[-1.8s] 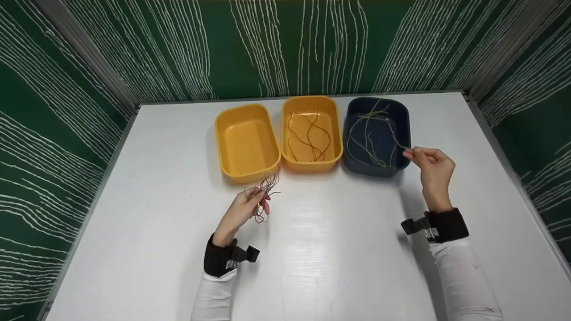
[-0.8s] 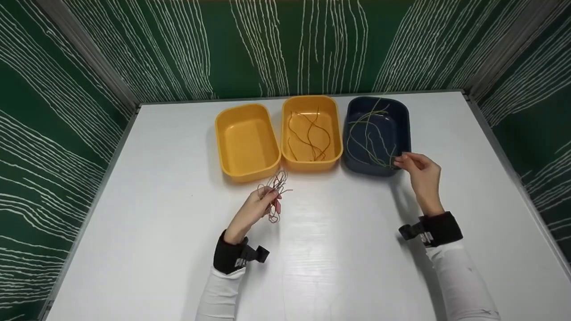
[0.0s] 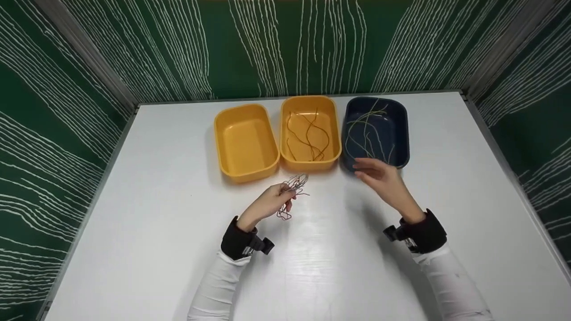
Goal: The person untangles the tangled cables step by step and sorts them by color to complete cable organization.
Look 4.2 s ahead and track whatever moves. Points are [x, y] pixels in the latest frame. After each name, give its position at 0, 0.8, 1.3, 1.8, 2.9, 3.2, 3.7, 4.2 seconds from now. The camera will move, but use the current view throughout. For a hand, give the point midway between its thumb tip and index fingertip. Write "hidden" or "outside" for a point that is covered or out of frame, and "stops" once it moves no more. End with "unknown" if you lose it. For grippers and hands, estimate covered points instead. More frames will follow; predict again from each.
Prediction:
tangled bundle of cables: [291, 193] [305, 198] [305, 204] [301, 201] [315, 195] [317, 197] [319, 199] [322, 197]
right hand: [368, 166] [317, 196] [315, 206] [317, 208] [319, 199] [317, 199] [321, 202] [325, 201]

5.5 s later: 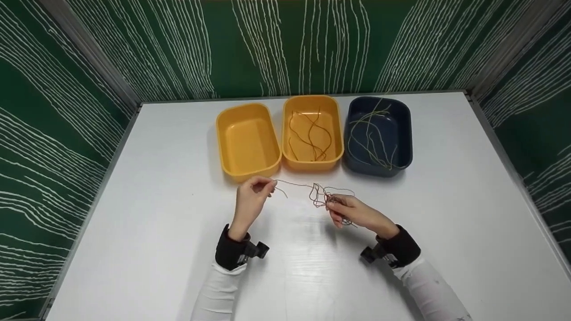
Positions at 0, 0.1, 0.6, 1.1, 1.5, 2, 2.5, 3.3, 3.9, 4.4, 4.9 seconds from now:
tangled bundle of cables: [332, 202] [333, 201] [345, 202] [348, 199] [362, 196] [359, 197] [362, 193] [362, 193] [362, 194] stops
gray cable: [295, 185] [293, 184] [286, 181] [281, 178] [248, 159] [233, 142] [219, 127] [232, 132] [245, 138] [248, 144] [248, 144]
left hand: [286, 182] [283, 180] [264, 173] [253, 172] [219, 167] [213, 162] [213, 158] [231, 154] [244, 162] [247, 165] [275, 168]
right hand: [341, 208] [343, 208] [351, 207] [355, 201] [370, 198] [365, 199] [368, 192] [369, 192] [369, 194] [367, 193] [363, 193]

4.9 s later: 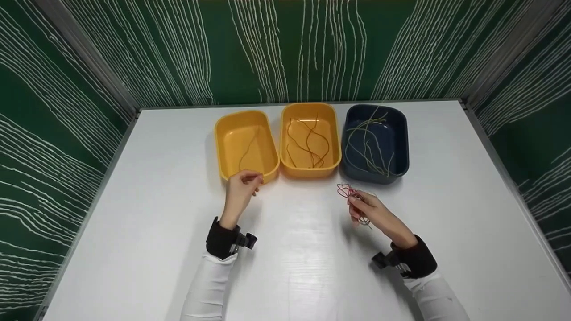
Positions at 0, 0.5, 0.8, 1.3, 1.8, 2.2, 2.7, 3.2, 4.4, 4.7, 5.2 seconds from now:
tangled bundle of cables: [355, 202] [343, 205] [336, 209] [332, 215] [331, 217] [333, 216] [336, 216] [334, 215] [353, 216] stops
gray cable: hidden hidden hidden [321, 204] [316, 203] [311, 198] [307, 190] [305, 187] [272, 175] [256, 162] [247, 156]
gray cable: hidden hidden hidden hidden hidden hidden [348, 201] [347, 202] [365, 201] stops
left hand: [273, 175] [309, 188] [319, 192] [326, 202] [321, 202] [313, 198] [304, 193] [300, 190] [262, 172] [253, 164] [242, 157]
right hand: [360, 201] [349, 206] [342, 212] [339, 219] [339, 220] [340, 220] [343, 221] [344, 222] [361, 222] stops

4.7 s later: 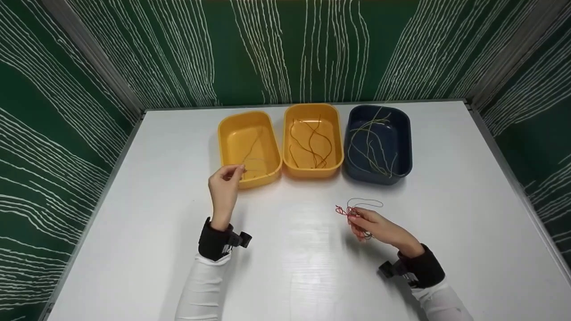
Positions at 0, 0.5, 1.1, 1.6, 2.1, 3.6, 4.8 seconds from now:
tangled bundle of cables: [355, 217] [355, 215] [356, 216] [356, 215] [355, 216] [344, 210] [340, 207]
gray cable: [368, 201] [368, 200] [368, 201] [368, 201] [367, 201] [357, 196] [350, 195]
left hand: [255, 165] [245, 157] [246, 153] [248, 155] [253, 159] [319, 201] [324, 208]
right hand: [363, 222] [362, 221] [362, 221] [363, 222] [361, 222] [351, 216] [345, 212]

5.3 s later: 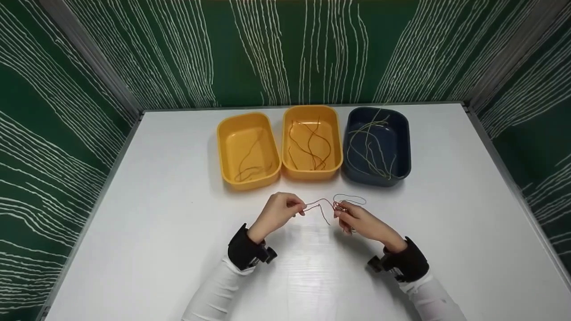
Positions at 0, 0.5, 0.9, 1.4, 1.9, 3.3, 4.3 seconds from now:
red cable: [319, 204] [309, 194] [304, 187] [300, 164] [305, 148] [307, 163] [307, 164]
left hand: [316, 205] [305, 198] [300, 191] [299, 168] [304, 149] [311, 151] [324, 163]

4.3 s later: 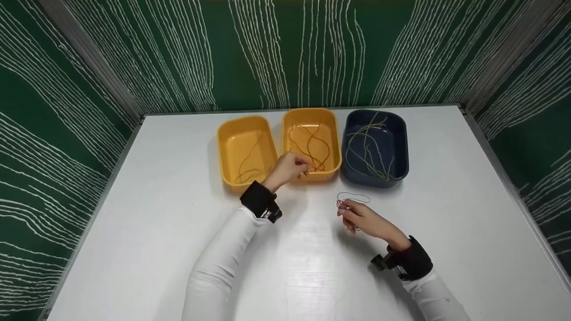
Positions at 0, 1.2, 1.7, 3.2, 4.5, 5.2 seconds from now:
tangled bundle of cables: [346, 207] [335, 211] [331, 214] [339, 218] [346, 210] [347, 211]
gray cable: [355, 195] [342, 199] [339, 202] [313, 191] [266, 177] [248, 171]
left hand: [323, 165] [331, 201] [334, 204] [303, 196] [261, 181] [240, 168]
right hand: [351, 213] [340, 218] [338, 222] [347, 222] [354, 215] [356, 216]

